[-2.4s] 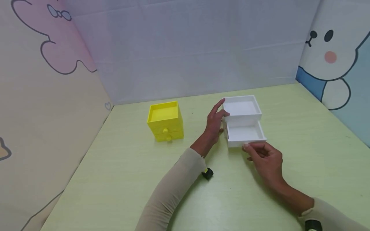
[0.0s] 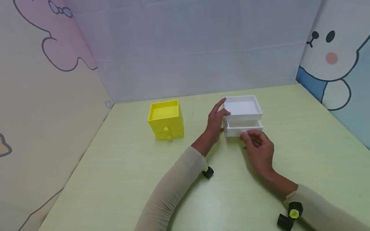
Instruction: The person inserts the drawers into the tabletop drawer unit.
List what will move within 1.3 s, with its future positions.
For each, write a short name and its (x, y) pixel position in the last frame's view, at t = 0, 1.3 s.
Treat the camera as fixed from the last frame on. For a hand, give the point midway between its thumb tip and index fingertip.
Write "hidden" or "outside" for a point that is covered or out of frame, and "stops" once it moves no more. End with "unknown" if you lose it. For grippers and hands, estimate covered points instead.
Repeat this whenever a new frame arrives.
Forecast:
right hand: (244, 134) (241, 126)

